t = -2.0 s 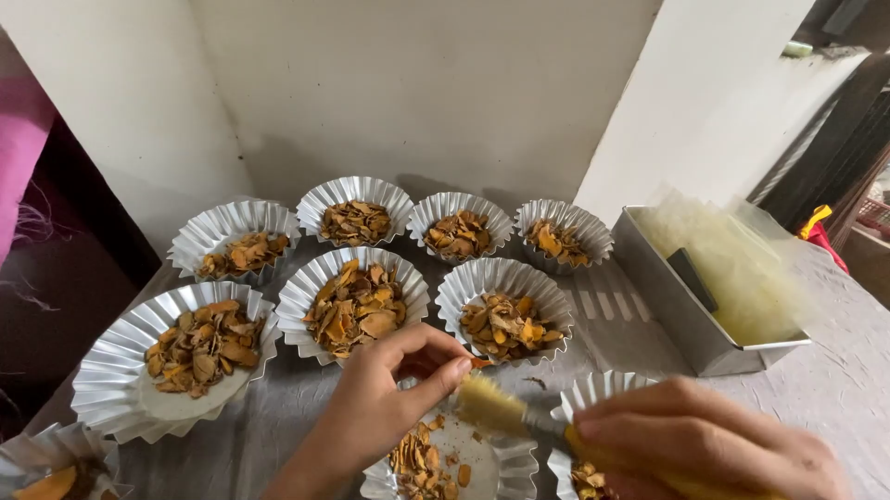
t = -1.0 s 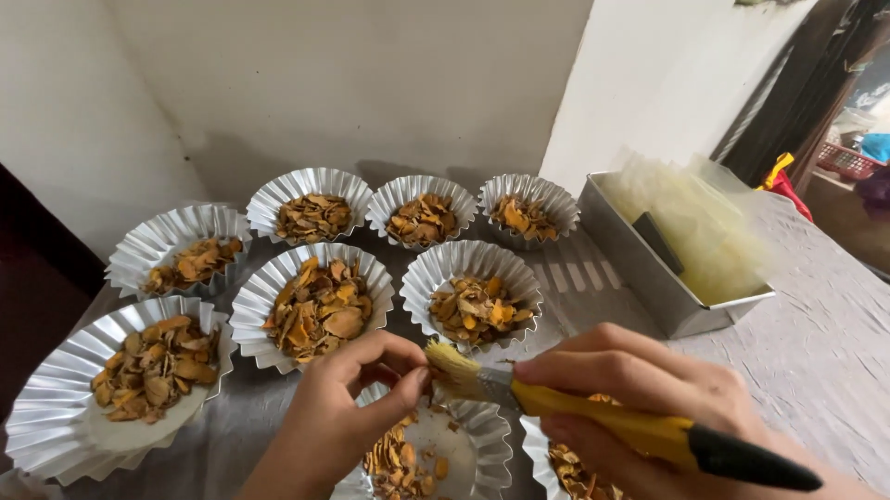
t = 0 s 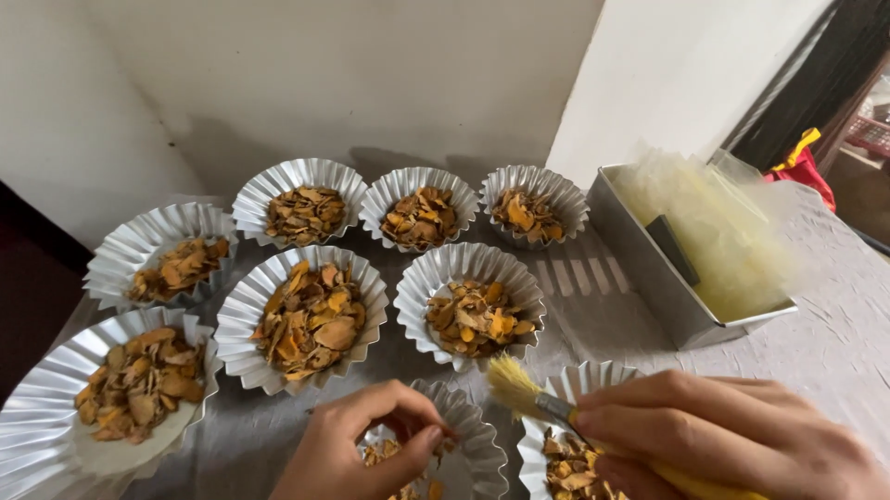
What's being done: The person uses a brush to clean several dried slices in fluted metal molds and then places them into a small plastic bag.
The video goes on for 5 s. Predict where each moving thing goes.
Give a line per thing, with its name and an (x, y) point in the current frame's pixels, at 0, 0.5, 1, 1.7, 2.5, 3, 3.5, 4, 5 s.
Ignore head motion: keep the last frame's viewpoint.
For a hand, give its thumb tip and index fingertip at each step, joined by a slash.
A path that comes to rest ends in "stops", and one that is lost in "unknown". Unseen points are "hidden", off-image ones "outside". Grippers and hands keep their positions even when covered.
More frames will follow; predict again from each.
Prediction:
yellow-handled paintbrush: (612, 433) hidden hidden (646, 443) (639, 456) (644, 444) (647, 431) (633, 455) (704, 360)
left hand: (437, 432)/(449, 438) (452, 444)/(454, 437) (445, 447)/(455, 446) (432, 432)/(440, 430) (425, 423)/(436, 420) (431, 419)/(435, 423) (431, 426)/(437, 419) (424, 410)/(433, 408) (422, 439)/(445, 411)

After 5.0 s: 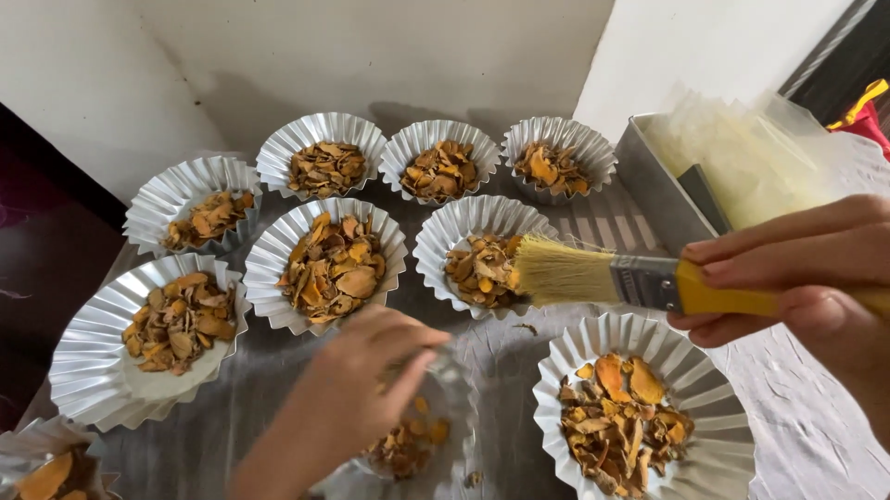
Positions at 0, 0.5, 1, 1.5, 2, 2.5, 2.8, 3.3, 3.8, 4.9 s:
yellow-handled paintbrush: (723, 289) (718, 297) (706, 318) (645, 381) (613, 375) (641, 345) (609, 350) (616, 354) (653, 304) (758, 306)
pale dried orange slice: hidden hidden hidden (450, 344) (456, 353) (439, 337) (428, 328) (425, 328) (497, 383) hidden
left hand: (437, 372)/(460, 348) (400, 418)/(391, 378) (412, 384)/(414, 383) (433, 343)/(439, 352) (440, 338)/(448, 362) (420, 330)/(431, 352) (411, 321)/(431, 347) (415, 329)/(441, 347) (493, 381)/(484, 393) (416, 462)/(438, 404)
right hand: (791, 297)/(701, 267) (808, 302)/(721, 271) (789, 327)/(714, 285) (601, 387)/(566, 385) (569, 361)/(545, 380) (607, 323)/(563, 346) (600, 318)/(550, 333) (604, 329)/(553, 338) (665, 292)/(601, 293) (833, 280)/(736, 293)

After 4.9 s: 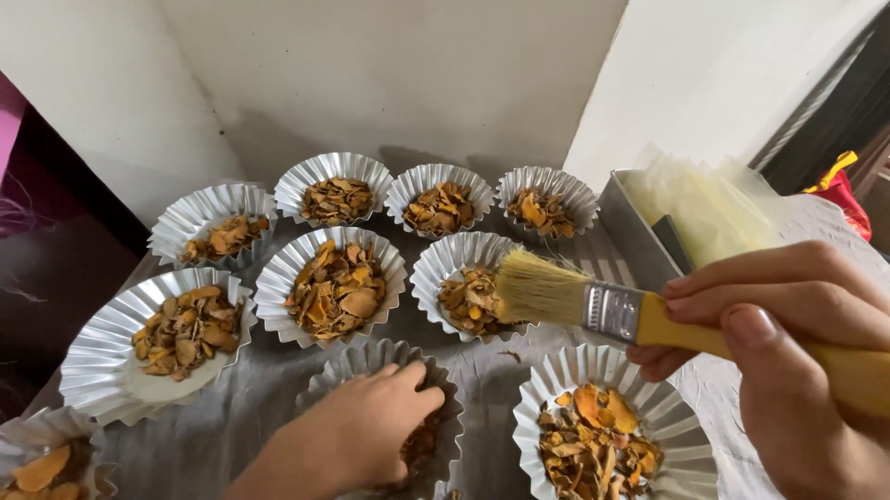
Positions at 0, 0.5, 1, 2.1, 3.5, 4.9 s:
yellow-handled paintbrush: (688, 328) (654, 361) (590, 386) (603, 389) (604, 394) (577, 325)
left hand: (399, 481)/(423, 426) (427, 428)/(409, 442) (417, 411)/(419, 401) (416, 499)/(431, 449) (399, 372)/(417, 359) (387, 358)/(389, 350)
right hand: (739, 306)/(674, 319) (620, 324)/(592, 348) (537, 371)/(535, 392) (560, 374)/(530, 370) (549, 382)/(529, 387) (564, 328)/(531, 326)

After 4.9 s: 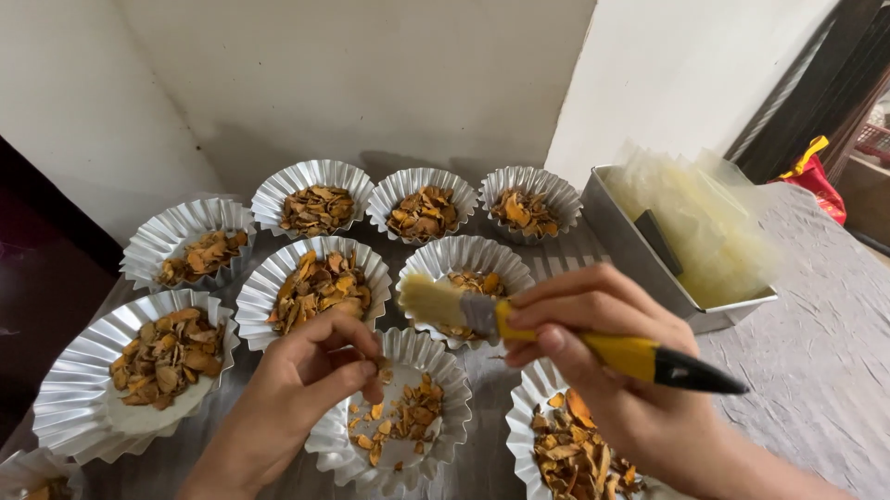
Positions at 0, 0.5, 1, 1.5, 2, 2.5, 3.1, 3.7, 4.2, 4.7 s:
yellow-handled paintbrush: (556, 331) (550, 352) (585, 310) (639, 296) (603, 322) (573, 353) (567, 363) (706, 330) (852, 295) (539, 362)
left hand: (373, 370)/(374, 361) (390, 379)/(386, 361) (453, 404)/(447, 400) (407, 421)/(414, 380) (415, 390)/(427, 386) (413, 376)/(430, 351) (402, 370)/(415, 353) (403, 369)/(410, 360) (402, 373)/(410, 363) (395, 366)/(405, 350)
right hand: (544, 335)/(512, 333) (559, 321)/(515, 345) (629, 284)/(567, 299) (701, 257)/(628, 280) (624, 295)/(576, 321) (560, 345)/(534, 366) (569, 345)/(528, 361) unknown

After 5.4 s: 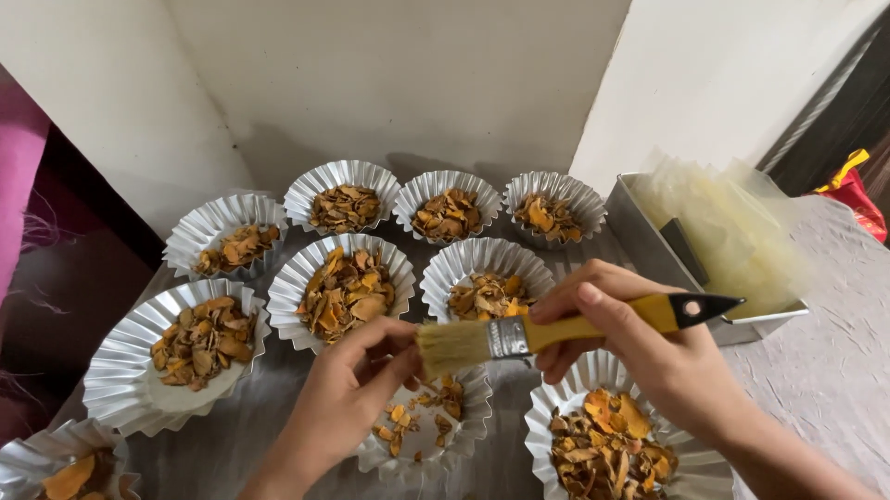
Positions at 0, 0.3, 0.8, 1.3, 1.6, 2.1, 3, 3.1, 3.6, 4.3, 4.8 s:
yellow-handled paintbrush: (567, 328) (564, 360) (683, 282) (687, 297) (696, 308) (712, 348) (588, 373) (594, 365) (606, 358) (590, 375) (654, 320)
left hand: (422, 364)/(432, 347) (420, 365)/(432, 350) (521, 439)/(547, 378) (433, 439)/(446, 385) (438, 427)/(442, 415) (436, 416)/(435, 429) (441, 367)/(448, 359) (441, 366)/(448, 356) (442, 372)/(450, 355) (440, 369)/(449, 356) (498, 424)/(522, 403)
right hand: (582, 290)/(538, 317) (569, 309)/(535, 343) (778, 242)/(674, 261) (808, 267)/(703, 274) (835, 308)/(720, 276) (864, 313)/(722, 324) (576, 348)/(542, 372) (581, 340)/(544, 359) (597, 335)/(556, 355) (579, 351)/(546, 369) (658, 289)/(612, 296)

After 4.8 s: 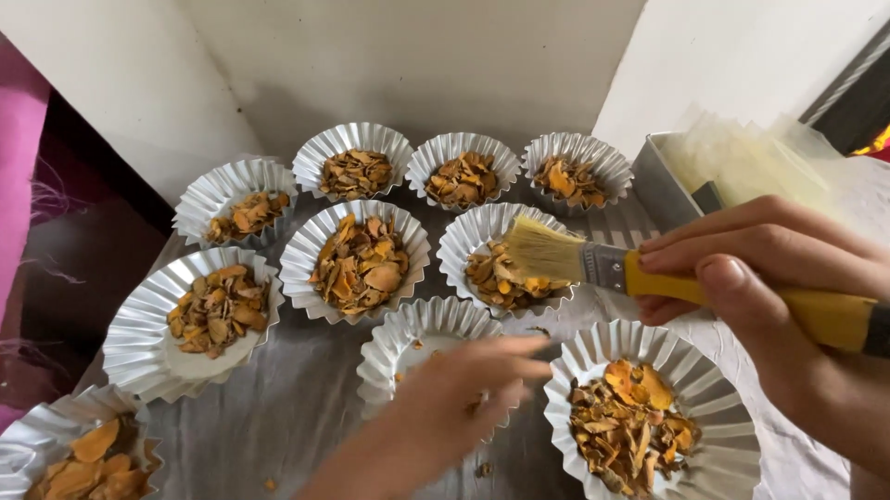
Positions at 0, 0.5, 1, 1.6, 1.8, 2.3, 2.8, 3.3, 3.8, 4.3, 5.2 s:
yellow-handled paintbrush: (695, 287) (692, 289) (657, 306) (625, 319) (668, 258) (670, 263) (681, 272) (680, 289) (656, 329) (622, 361) (606, 351)
small dried orange slice: hidden hidden (453, 328) (455, 336) (481, 339) hidden hidden hidden hidden hidden hidden
left hand: (515, 395)/(540, 374) (417, 397)/(424, 401) (446, 333)/(448, 306) (452, 337)/(455, 327) (480, 352)/(477, 340) (542, 442)/(555, 415) (449, 423)/(473, 403) (440, 395)/(456, 411) (449, 414)/(435, 420) (441, 413)/(451, 414) (447, 381)/(478, 349)
right hand: (704, 253)/(645, 262) (714, 267)/(652, 271) (647, 281)/(593, 296) (647, 275)/(592, 312) (746, 208)/(665, 243) (727, 211)/(646, 246) (741, 214)/(651, 258) (734, 224)/(643, 276) (701, 272)/(620, 311) (668, 297)/(602, 348) (611, 306)/(566, 345)

